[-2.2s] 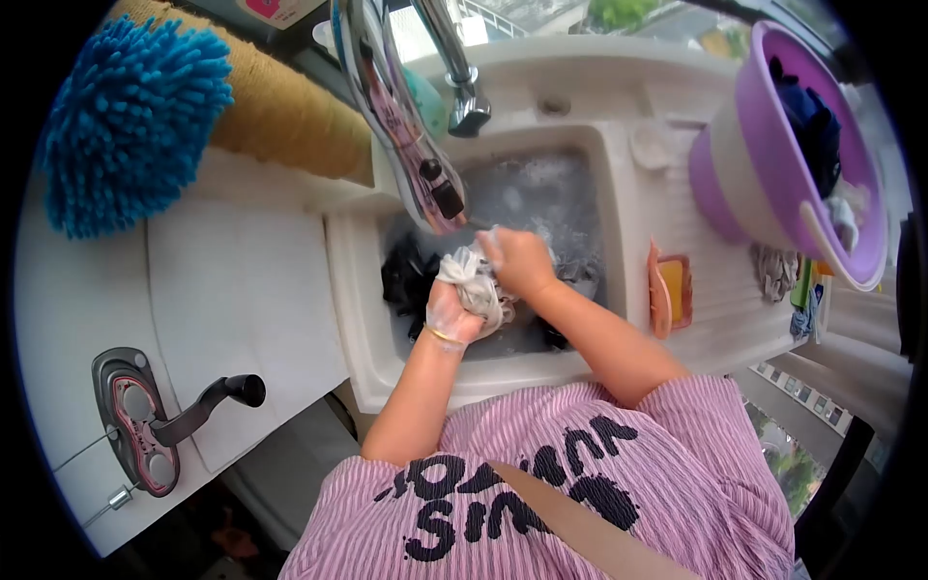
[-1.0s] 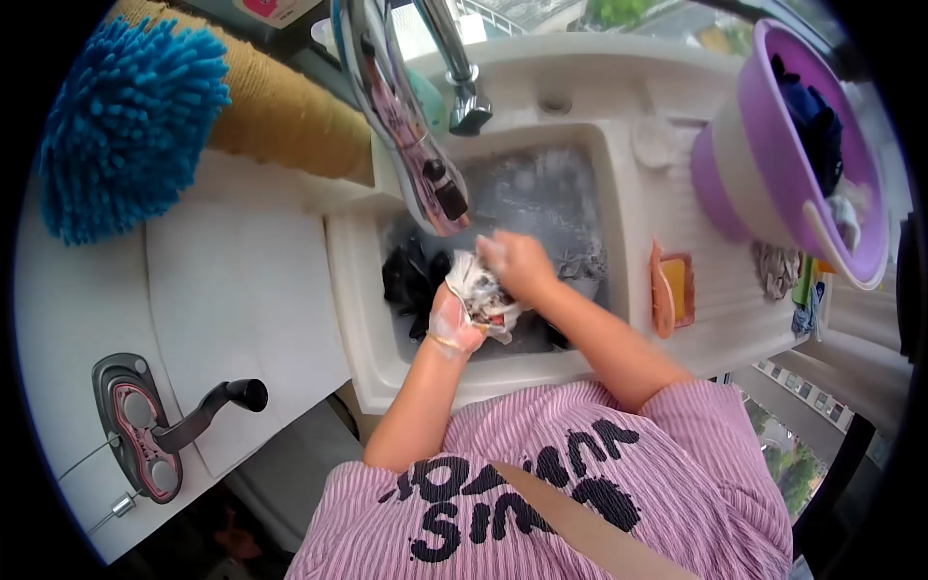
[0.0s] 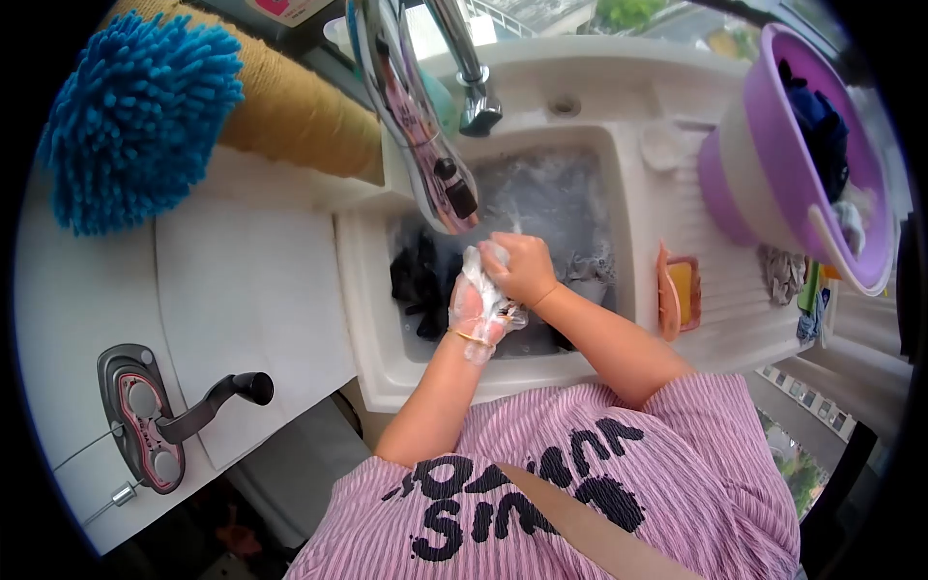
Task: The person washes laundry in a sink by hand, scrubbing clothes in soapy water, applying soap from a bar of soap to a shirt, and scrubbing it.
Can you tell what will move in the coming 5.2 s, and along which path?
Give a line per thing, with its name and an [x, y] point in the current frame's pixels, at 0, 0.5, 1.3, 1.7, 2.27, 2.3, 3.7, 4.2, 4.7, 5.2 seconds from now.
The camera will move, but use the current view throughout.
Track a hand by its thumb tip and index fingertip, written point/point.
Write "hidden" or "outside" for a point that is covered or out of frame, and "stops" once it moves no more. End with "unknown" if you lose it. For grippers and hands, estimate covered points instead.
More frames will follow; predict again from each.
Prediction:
white printed shirt: [489, 290] [493, 276] [478, 286] [482, 266] [480, 274] [479, 273] [486, 274] [491, 283] [491, 271] [488, 257]
left hand: [474, 251]/[495, 248] [475, 260]/[496, 253] [433, 260]/[462, 248] [428, 230]/[423, 226] [468, 251]/[437, 233] [467, 254]/[440, 238] [459, 243]/[459, 246] [452, 244]/[449, 238] [465, 247]/[491, 247] [424, 239]/[429, 230]
right hand: [473, 264]/[487, 265] [480, 271]/[486, 267] [530, 217]/[527, 214] [523, 214]/[535, 192] [548, 258]/[552, 241] [547, 257]/[550, 239] [519, 241]/[526, 229] [504, 262]/[503, 247] [457, 292]/[481, 283] [523, 226]/[532, 201]

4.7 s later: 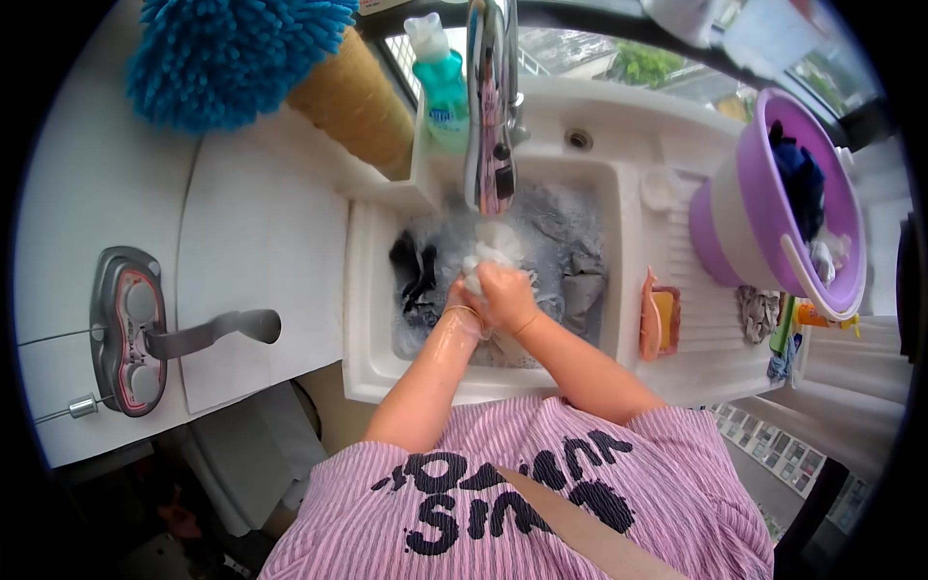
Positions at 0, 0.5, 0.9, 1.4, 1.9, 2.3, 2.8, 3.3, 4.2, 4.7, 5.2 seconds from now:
white printed shirt: [493, 275] [500, 255] [486, 268] [477, 292] [461, 308] [472, 304] [472, 310] [496, 313] [524, 269] [512, 269] [506, 271]
left hand: [471, 252]/[495, 256] [441, 232]/[443, 229] [487, 298]/[475, 291] [422, 308]/[411, 282] [366, 298]/[361, 289] [387, 330]/[381, 323] [356, 326]/[358, 312] [370, 350]/[372, 348] [444, 254]/[443, 266] [424, 268]/[434, 264] [421, 284]/[441, 273]
right hand: [460, 288]/[484, 284] [542, 224]/[551, 206] [500, 351]/[479, 339] [562, 339]/[564, 330] [586, 316]/[588, 314] [613, 281]/[627, 278] [621, 313]/[637, 302] [673, 276]/[687, 266] [659, 313]/[667, 298] [655, 313]/[670, 286] [653, 311]/[664, 287]

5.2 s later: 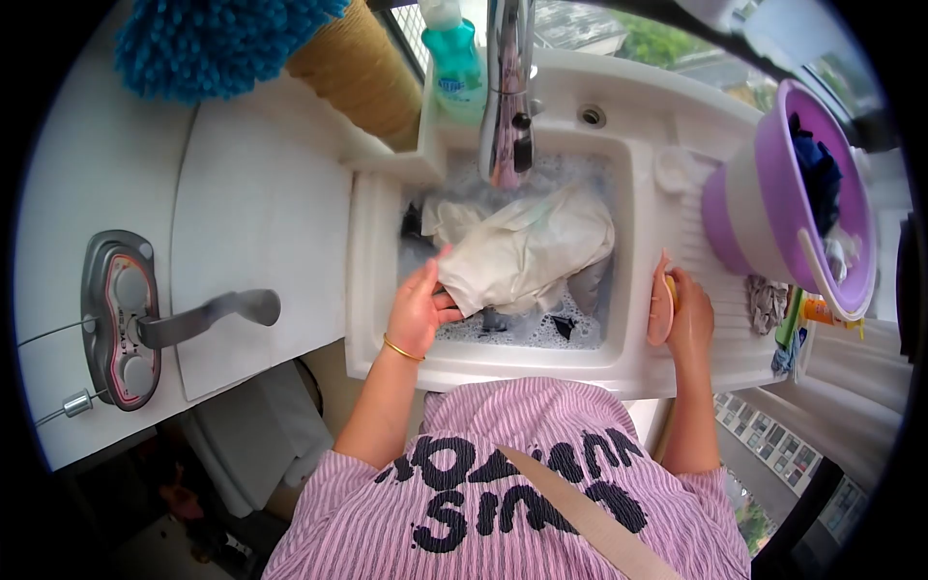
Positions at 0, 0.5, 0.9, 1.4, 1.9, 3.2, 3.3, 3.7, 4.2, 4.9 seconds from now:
white printed shirt: [519, 249] [520, 247] [530, 228] [537, 239] [544, 254] [520, 274] [522, 274] [500, 279] [495, 252] [502, 260]
yellow bar of soap: [671, 296] [677, 253] [487, 269] [489, 288] [479, 259] [701, 299] [688, 307] [677, 301] stops
left hand: [430, 261]/[450, 250] [450, 262]/[473, 252] [427, 261]/[490, 255] [509, 244]/[509, 240] [525, 221]/[558, 218] [466, 226]/[540, 232] [475, 221]/[551, 232] [484, 211]/[556, 236] [485, 220]/[493, 239] [484, 226]/[500, 233]
right hand: [666, 296]/[677, 272] [662, 266]/[668, 221] [480, 281]/[478, 238] [489, 298]/[472, 256] [471, 260]/[479, 238] [700, 273]/[694, 266] [698, 279]/[694, 275] [531, 240]/[542, 231] [465, 257]/[485, 264] [528, 246]/[527, 245]

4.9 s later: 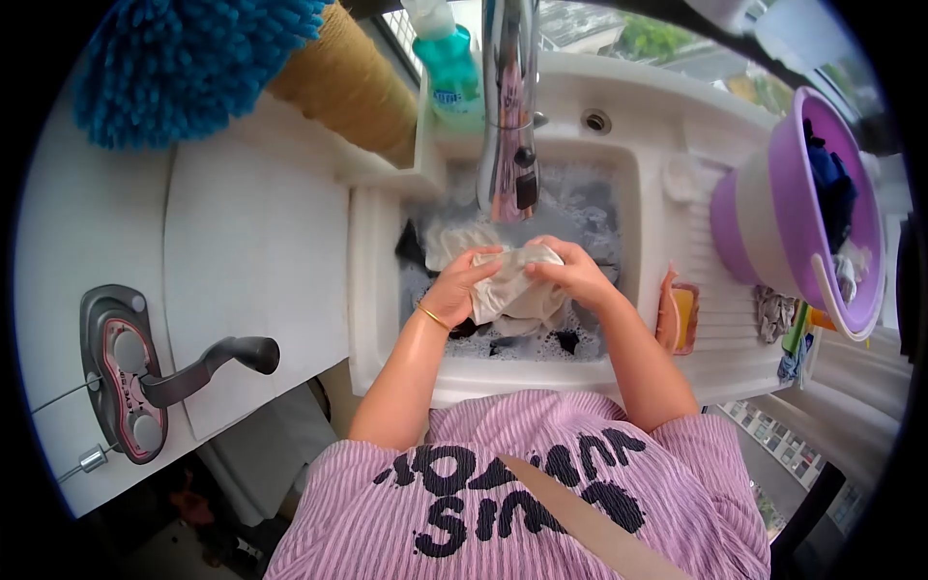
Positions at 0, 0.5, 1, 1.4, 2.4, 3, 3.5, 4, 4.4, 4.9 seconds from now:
left hand: [486, 244]/[502, 249] [486, 245]/[503, 260] [483, 250]/[510, 261] [492, 253]/[510, 266] [510, 255]/[523, 264] [478, 247]/[496, 249] [486, 244]/[509, 254] [523, 274]/[522, 260] [466, 275]/[440, 255] [494, 299]/[463, 273]
right hand: [531, 265]/[530, 262] [494, 246]/[507, 258] [501, 247]/[507, 265] [497, 262]/[501, 276] [533, 211]/[529, 236] [456, 304]/[471, 289] [487, 271]/[496, 281] [523, 215]/[541, 240] [541, 241]/[554, 265] [542, 248]/[559, 273]

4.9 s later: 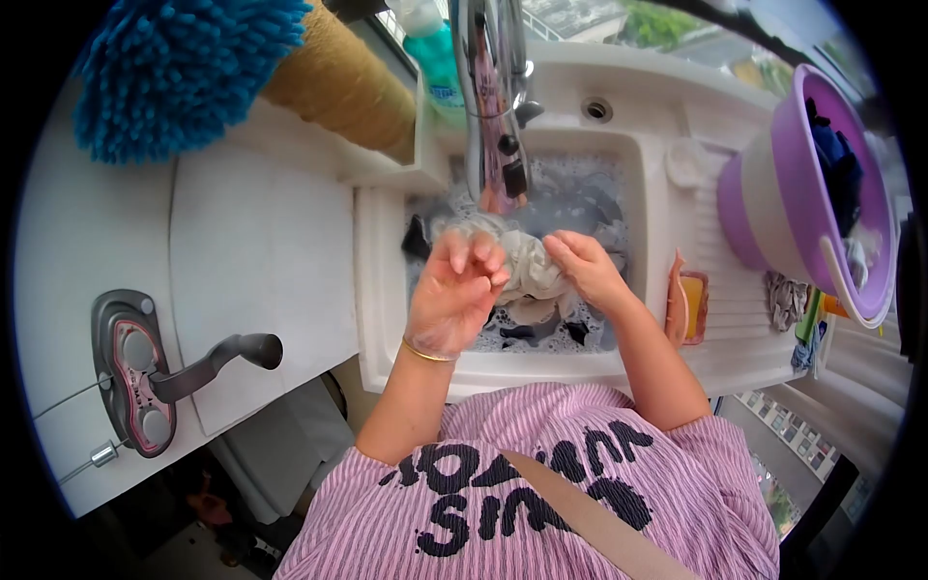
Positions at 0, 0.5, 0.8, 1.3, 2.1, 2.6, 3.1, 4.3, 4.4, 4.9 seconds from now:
white printed shirt: [522, 273] [520, 265] [515, 262] [512, 259] [515, 277] [500, 260] [502, 259] [509, 256] [507, 254] [508, 263]
left hand: [491, 290]/[459, 265] [522, 277]/[516, 262] [453, 228]/[462, 229] [492, 234]/[516, 243] [505, 235]/[547, 253] [507, 236]/[528, 252] [498, 250]/[525, 258] [480, 240]/[508, 259] [498, 246]/[523, 255] [497, 259]/[525, 258]
right hand: [544, 239]/[562, 263] [543, 241]/[557, 257] [546, 252]/[541, 235] [481, 271]/[495, 277] [534, 218]/[528, 238] [497, 264]/[513, 268] [496, 263]/[503, 266] [500, 277]/[504, 285] [497, 267]/[506, 280] [486, 279]/[503, 291]

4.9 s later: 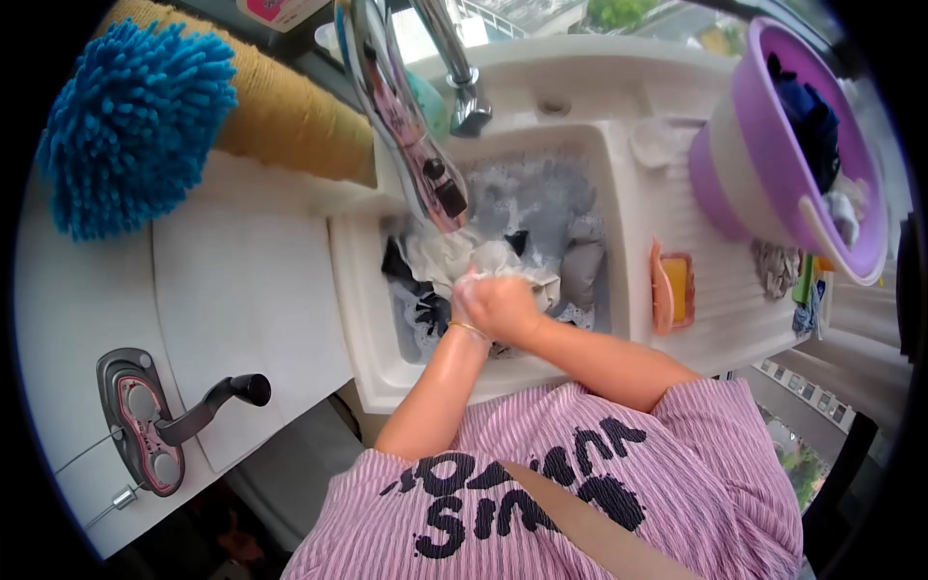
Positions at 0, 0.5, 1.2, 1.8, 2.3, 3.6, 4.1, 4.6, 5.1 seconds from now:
white printed shirt: [481, 273] [485, 272] [476, 276] [495, 278] [509, 280] [504, 276] [500, 287] [490, 271] [510, 258]
left hand: [471, 269]/[499, 264] [472, 264]/[496, 258] [477, 259]/[507, 256] [471, 234]/[499, 234] [483, 238]/[454, 231] [465, 232]/[478, 224] [477, 265]/[464, 257] [439, 242]/[417, 253] [480, 224]/[450, 205]
right hand: [460, 292]/[480, 301] [457, 290]/[474, 300] [470, 273]/[485, 285] [516, 212]/[512, 241] [526, 218]/[527, 224] [439, 281]/[456, 275] [522, 242]/[524, 228] [536, 229]/[553, 232] [524, 212]/[521, 193]

